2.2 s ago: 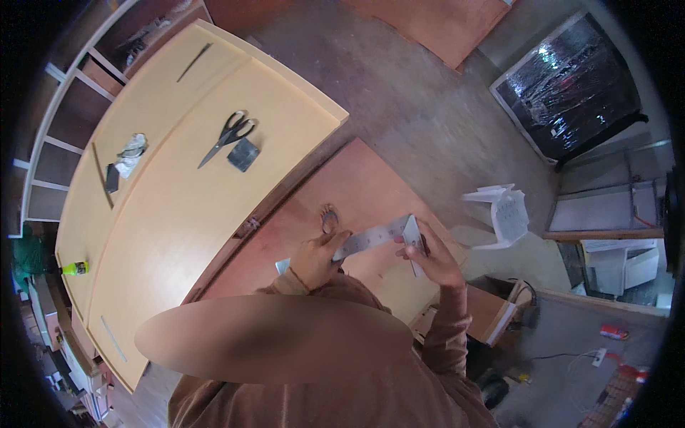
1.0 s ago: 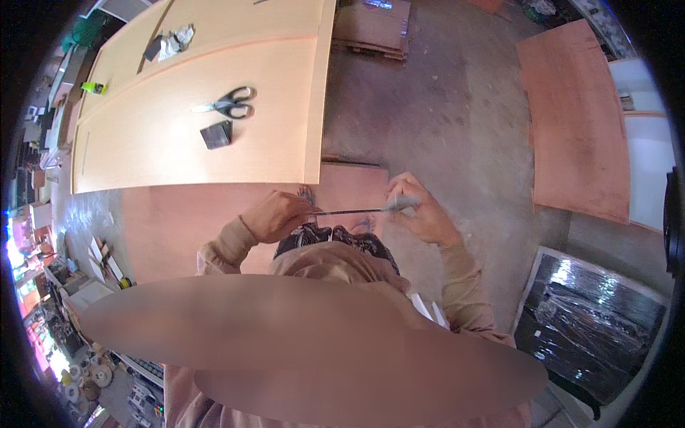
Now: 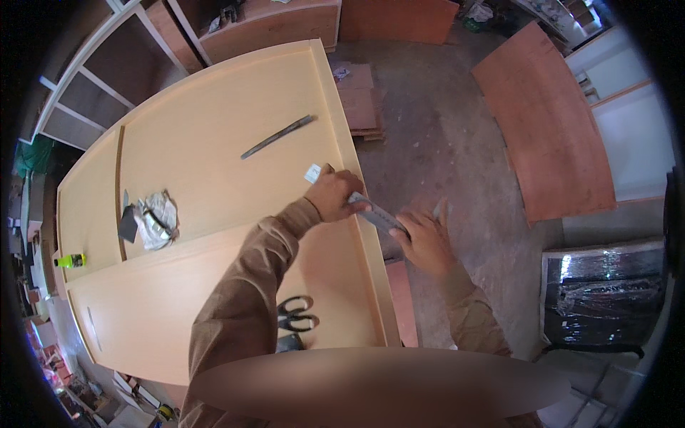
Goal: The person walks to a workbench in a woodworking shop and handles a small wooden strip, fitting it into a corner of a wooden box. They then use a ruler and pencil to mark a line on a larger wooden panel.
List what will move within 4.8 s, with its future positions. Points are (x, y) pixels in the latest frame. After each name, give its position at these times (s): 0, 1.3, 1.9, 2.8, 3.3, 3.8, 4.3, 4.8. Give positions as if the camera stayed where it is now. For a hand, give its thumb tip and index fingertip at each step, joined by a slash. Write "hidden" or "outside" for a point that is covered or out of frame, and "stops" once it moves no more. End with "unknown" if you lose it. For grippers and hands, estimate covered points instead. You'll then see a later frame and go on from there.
metal try square ruler: (376, 215) (324, 56) (318, 54) (323, 57) (326, 59) (325, 60) (316, 57) (319, 57)
left hand: (368, 208)/(356, 197) (316, 54)/(311, 39) (311, 51)/(309, 44) stops
right hand: (392, 228)/(399, 222) (321, 52)/(336, 57) (318, 49)/(331, 54) (315, 51)/(332, 56) (320, 52)/(334, 56) (323, 55)/(338, 60) (315, 51)/(330, 58) (318, 52)/(332, 58)

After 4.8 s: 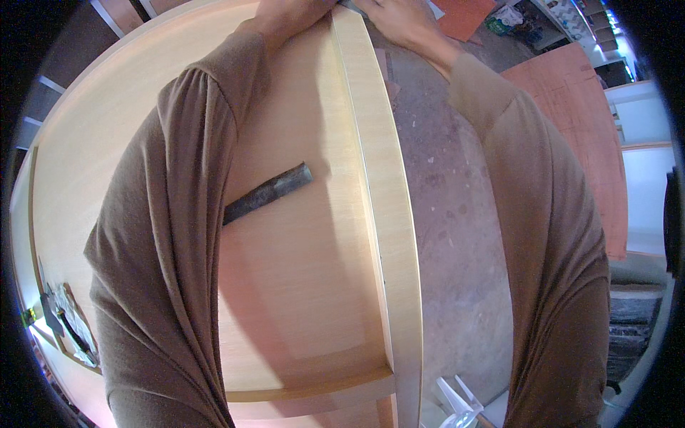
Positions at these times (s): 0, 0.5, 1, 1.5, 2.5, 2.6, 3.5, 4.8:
metal try square ruler: (350, 5) (355, 7) (359, 10) (355, 4) (355, 18) (356, 20) (367, 41) (381, 119)
left hand: outside outside outside outside (348, 0)/(338, 1) (348, 1)/(338, 2) (360, 24)/(352, 12) (367, 109)/(373, 84)
right hand: outside/(375, 14) (358, 1)/(385, 21) (362, 6)/(381, 26) outside/(379, 19) (360, 14)/(381, 35) (359, 15)/(382, 35) (373, 37)/(390, 62) (399, 128)/(408, 154)

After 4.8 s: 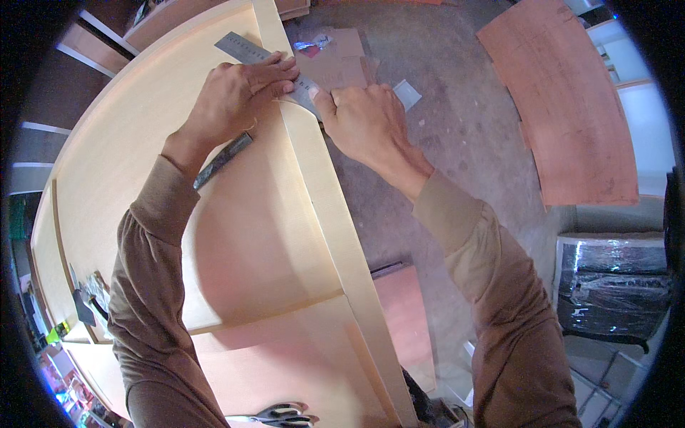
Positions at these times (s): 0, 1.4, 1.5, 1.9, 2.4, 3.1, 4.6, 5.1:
metal try square ruler: (303, 90) (322, 105) (327, 112) (331, 137) (337, 163) (360, 207) (372, 271) (369, 277)
left hand: (288, 86)/(292, 67) (345, 59)/(318, 30) (349, 68)/(320, 33) (357, 91)/(326, 54) (360, 117)/(323, 76) (381, 156)/(339, 111) (408, 224)/(370, 162) (405, 233)/(368, 176)
right hand: (314, 92)/(338, 111) (321, 101)/(345, 117) (324, 108)/(351, 125) (333, 131)/(357, 148) (336, 158)/(361, 171) (359, 206)/(380, 217) (378, 269)/(387, 273) (379, 281)/(393, 277)

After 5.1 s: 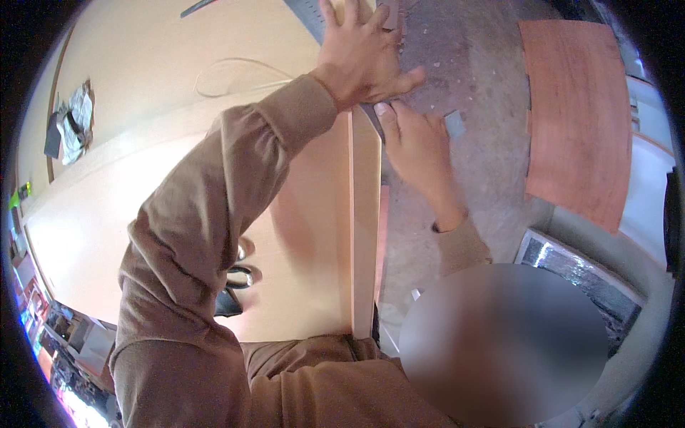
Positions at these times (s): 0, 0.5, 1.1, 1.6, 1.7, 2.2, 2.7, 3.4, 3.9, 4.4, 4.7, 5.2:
metal try square ruler: (368, 107) (378, 105) (374, 118) (372, 153) (373, 158) (374, 196) (372, 230) (364, 266) (355, 286) (433, 292) (424, 314) (447, 309)
left hand: (417, 71)/(395, 24) (428, 64)/(396, 26) (424, 68)/(401, 31) (424, 95)/(401, 57) (424, 102)/(400, 64) (425, 146)/(410, 97) (424, 200)/(412, 145) (419, 267)/(402, 217) (411, 292)/(393, 245) (360, 315)/(342, 307) (365, 315)/(344, 305) (362, 281)/(335, 283)
right hand: (380, 105)/(390, 119) (384, 107)/(401, 126) (383, 116)/(395, 133) (380, 148)/(389, 160) (380, 156)/(388, 166) (380, 193)/(388, 201) (382, 233)/(389, 236) (376, 287)/(381, 287) (368, 309)/(376, 308) (426, 311)/(423, 307) (413, 332)/(406, 332) (437, 326)/(425, 332)

